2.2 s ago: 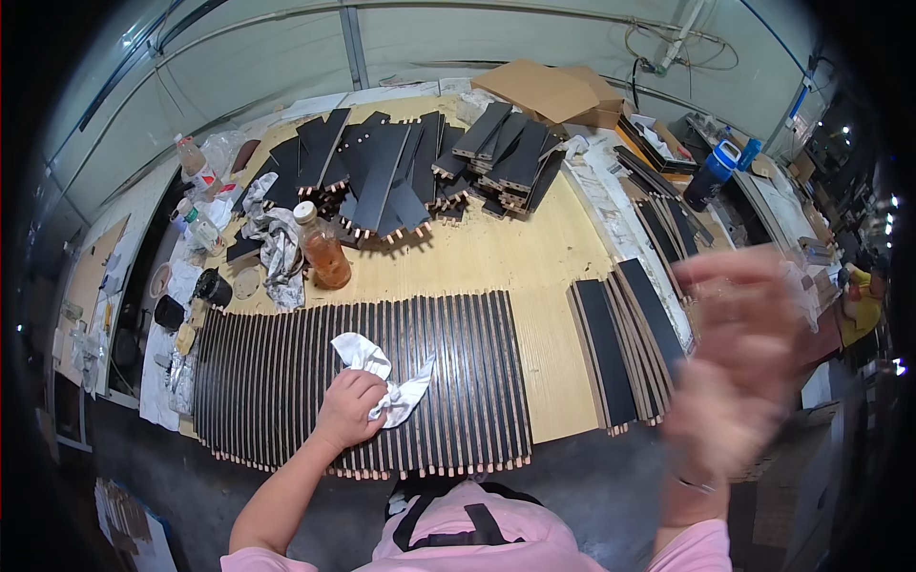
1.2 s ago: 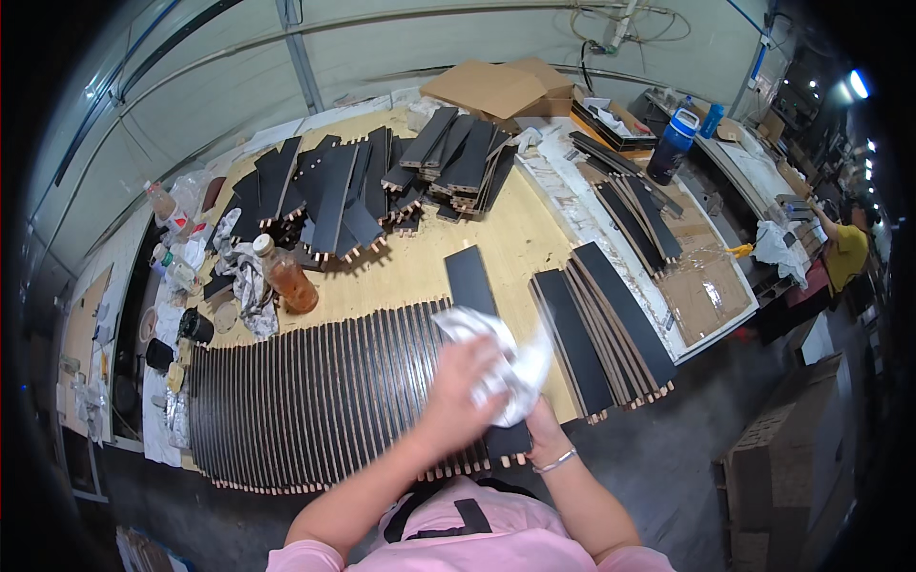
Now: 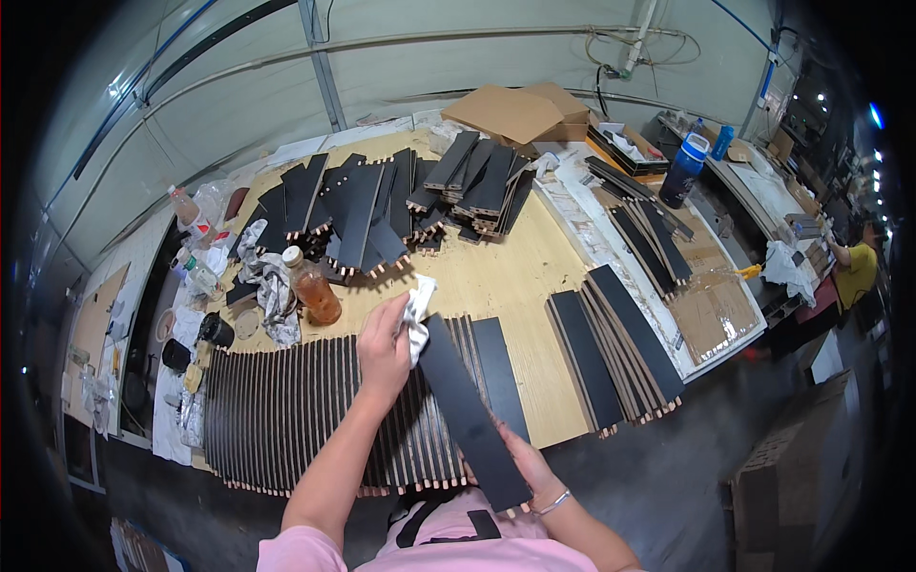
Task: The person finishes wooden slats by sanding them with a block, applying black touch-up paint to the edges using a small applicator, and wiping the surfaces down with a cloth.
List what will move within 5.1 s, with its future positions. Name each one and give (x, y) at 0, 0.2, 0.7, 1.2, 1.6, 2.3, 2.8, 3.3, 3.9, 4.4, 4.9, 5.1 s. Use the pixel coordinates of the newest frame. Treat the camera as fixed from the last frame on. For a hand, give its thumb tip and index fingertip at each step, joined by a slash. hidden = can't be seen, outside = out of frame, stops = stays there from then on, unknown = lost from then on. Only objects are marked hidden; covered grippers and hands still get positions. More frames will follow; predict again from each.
white wiping cloth: (417, 315) (505, 426) (434, 474) (336, 390) stops
black wooden slat with dowels: (471, 415) (473, 380) (487, 362) (382, 404) (253, 387) (264, 354) (288, 360) (295, 365) (288, 377) (288, 392) stops
yellow sanding block: (193, 378) (193, 378) (193, 378) (193, 378) (187, 379) (232, 436) (242, 441) (256, 447) (255, 471) (255, 470) (253, 503) (250, 488)
left hand: (402, 330)/(407, 302) (499, 462)/(522, 452) (412, 488)/(426, 481) (264, 432)/(265, 424) (188, 385)/(179, 373) (237, 447)/(219, 420) (247, 453)/(231, 426) (256, 455)/(249, 435) (258, 475)/(252, 464) (260, 475)/(256, 462) (259, 503)/(257, 495) (257, 493)/(253, 482)
right hand: (496, 428)/(468, 434) (512, 408)/(480, 403) (524, 374)/(480, 385) (398, 438)/(387, 428) (249, 417)/(263, 398) (254, 387)/(269, 358) (282, 389)/(292, 356) (292, 391)/(298, 359) (287, 404)/(293, 371) (285, 418)/(292, 384) stops

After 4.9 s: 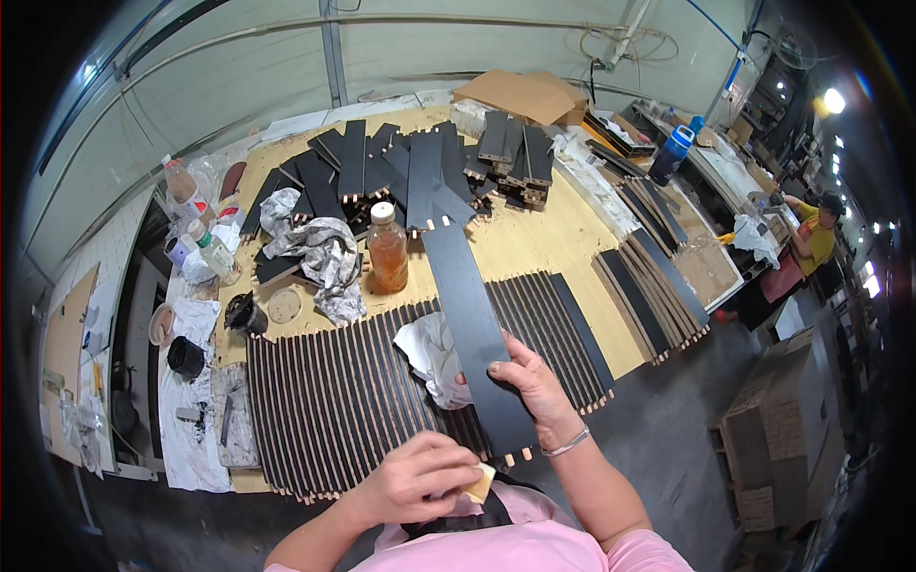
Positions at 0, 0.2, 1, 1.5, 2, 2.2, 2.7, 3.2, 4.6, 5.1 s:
black wooden slat with dowels: (477, 340) (472, 343) (451, 393) (470, 391) (509, 354) (544, 368) (494, 365) (477, 364) (477, 331) (525, 339)
yellow sanding block: (478, 482) (479, 462) (365, 341) (215, 372) (221, 378) stops
thin black paint applicator: hidden hidden hidden hidden hidden hidden (230, 306) (231, 308) (390, 407) (476, 452)
left hand: (456, 488)/(476, 471) (456, 474)/(473, 456) (355, 361)/(359, 329) (222, 377)/(211, 365) (355, 367)/(360, 358) (250, 322)/(250, 314) (228, 316)/(230, 314) (224, 315)/(224, 316) (362, 405)/(374, 401) (454, 461)/(461, 435)
right hand: (486, 369)/(474, 335) (483, 372)/(468, 339) (479, 437)/(455, 399) (497, 431)/(475, 396) (523, 390)/(512, 360) (557, 401)/(544, 374) (510, 400)/(498, 370) (492, 401)/(481, 370) (478, 365)/(472, 333) (529, 371)/(518, 341)

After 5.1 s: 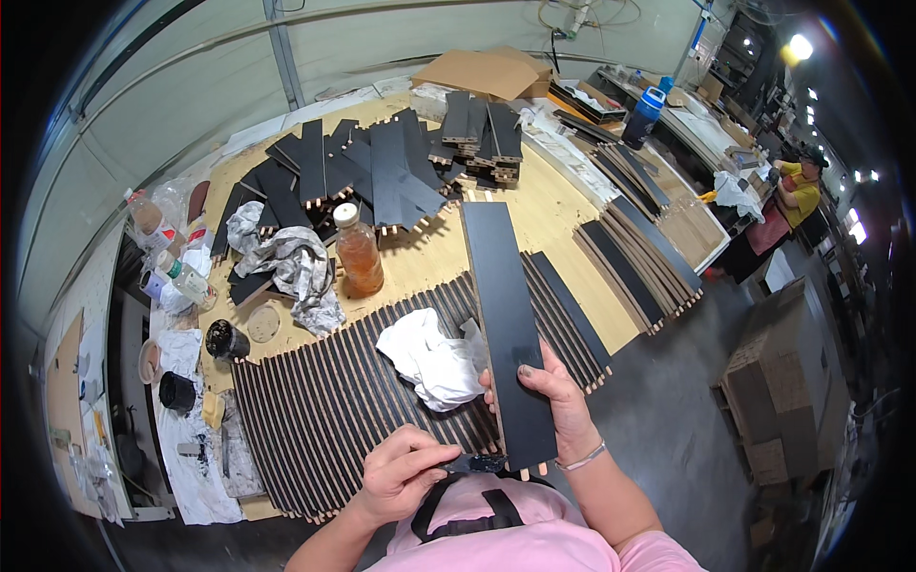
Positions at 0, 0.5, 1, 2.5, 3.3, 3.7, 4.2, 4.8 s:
black wooden slat with dowels: (510, 336) (523, 334) (520, 334) (517, 346) (516, 347) (519, 348) (532, 347) (543, 365)
thin black paint applicator: (472, 462) (484, 459) (485, 458) (477, 468) (475, 470) (472, 472) (475, 479) (475, 482)
left hand: (451, 473)/(454, 447) (461, 468)/(466, 448) (463, 465)/(468, 447) (455, 475)/(463, 458) (453, 475)/(464, 459) (454, 477)/(464, 462) stops
right hand: (518, 371)/(503, 337) (530, 366)/(513, 335) (528, 369)/(512, 338) (523, 382)/(510, 349) (520, 387)/(511, 346) (525, 383)/(512, 347) (564, 360)/(519, 362) (545, 376)/(532, 340)

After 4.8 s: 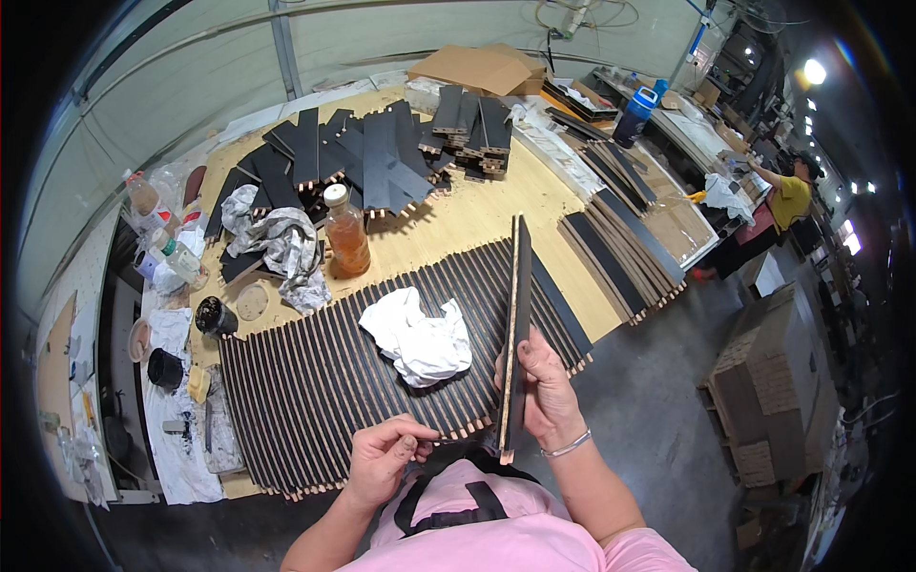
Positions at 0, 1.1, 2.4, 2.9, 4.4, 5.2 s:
white wiping cloth: (417, 337) (417, 337) (417, 337) (420, 330) (482, 374) (427, 312)
black wooden slat with dowels: (517, 336) (493, 329) (552, 318) (546, 320) (497, 318) (507, 340)
thin black paint applicator: (448, 449) (196, 317) hidden hidden hidden hidden
left hand: (414, 439)/(433, 435) (194, 323)/(189, 319) (467, 406)/(465, 411) (439, 375)/(436, 343) (471, 418)/(493, 390) (411, 308)/(401, 278)
right hand: (517, 345)/(507, 313) (489, 356)/(497, 319) (535, 336)/(565, 313) (535, 345)/(555, 311) (528, 341)/(509, 323) (524, 349)/(509, 323)

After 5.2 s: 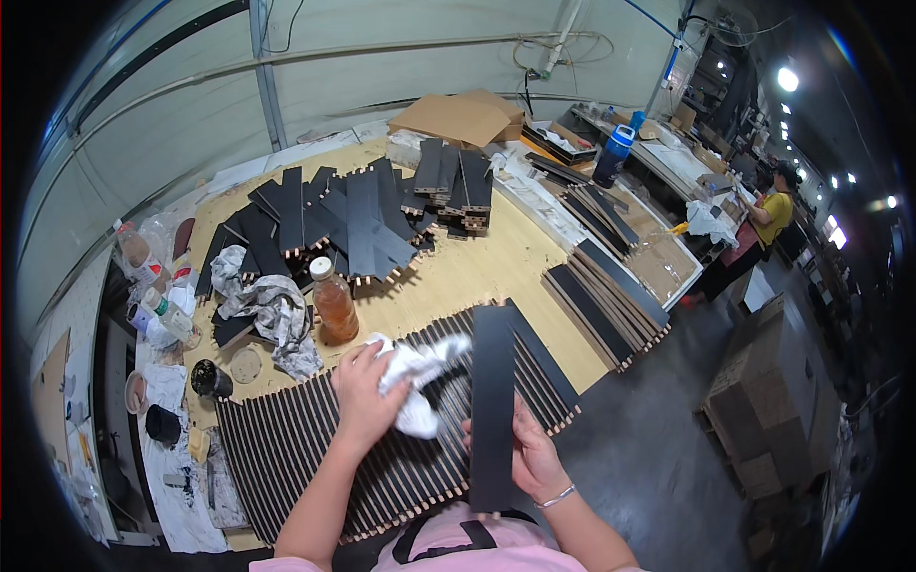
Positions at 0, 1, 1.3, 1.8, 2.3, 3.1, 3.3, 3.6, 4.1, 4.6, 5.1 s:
white wiping cloth: (415, 380) (381, 396) stops
black wooden slat with dowels: (492, 409) (456, 428) (462, 419) (465, 426) (449, 423) (446, 423) (437, 427) (440, 436) (405, 441) (442, 421) (441, 438)
yellow sanding block: (197, 443) (197, 443) (197, 443) (197, 443) (197, 443) (196, 445) (195, 445) (195, 445) (337, 449) (408, 492) (365, 374)
left hand: (399, 384)/(388, 355) (315, 403)/(319, 382) (351, 427)/(364, 418) (382, 437)/(391, 431) (374, 456)/(383, 450) (197, 403)/(194, 397) (191, 410)/(186, 403) (201, 453)/(187, 436) (342, 468)/(326, 434) (405, 509)/(406, 481) (363, 395)/(356, 363)
right hand: (510, 417)/(494, 392) (465, 440)/(461, 445) (475, 422)/(466, 419) (477, 427)/(475, 432) (460, 426)/(459, 427) (460, 426)/(456, 425) (453, 429)/(450, 429) (452, 437)/(449, 438) (415, 440)/(416, 450) (450, 416)/(450, 425) (448, 435)/(450, 442)

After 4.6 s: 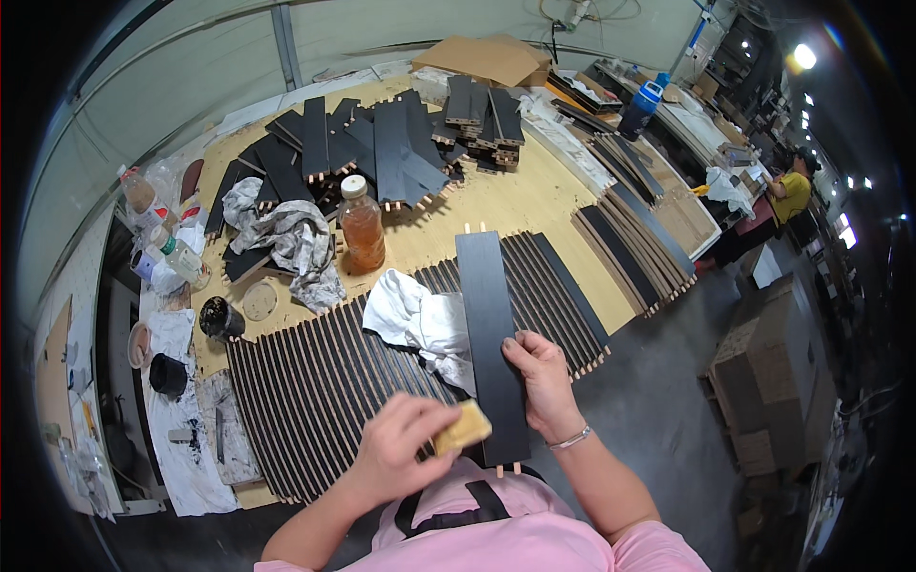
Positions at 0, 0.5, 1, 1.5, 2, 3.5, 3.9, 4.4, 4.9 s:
black wooden slat with dowels: (492, 349) (490, 368) (561, 329) (570, 323) (554, 342) (486, 373) (505, 398) (494, 369) (498, 368)
yellow sanding block: (461, 428) (415, 289) (484, 394) (478, 411) (461, 423) (510, 402) (466, 360) (430, 342) (456, 382)
left hand: (451, 450)/(457, 415) (409, 317)/(405, 279) (472, 416)/(475, 378) (471, 435)/(484, 407) (450, 446)/(455, 408) (499, 424)/(501, 380) (461, 385)/(457, 340) (433, 361)/(415, 324) (451, 407)/(447, 373)
right hand: (501, 344)/(501, 354) (498, 366)/(500, 373) (559, 334)/(556, 312) (568, 330)/(574, 309) (575, 325)/(555, 316) (512, 366)/(485, 370) (532, 373)/(487, 390) (512, 364)/(498, 369) (511, 359)/(503, 374)

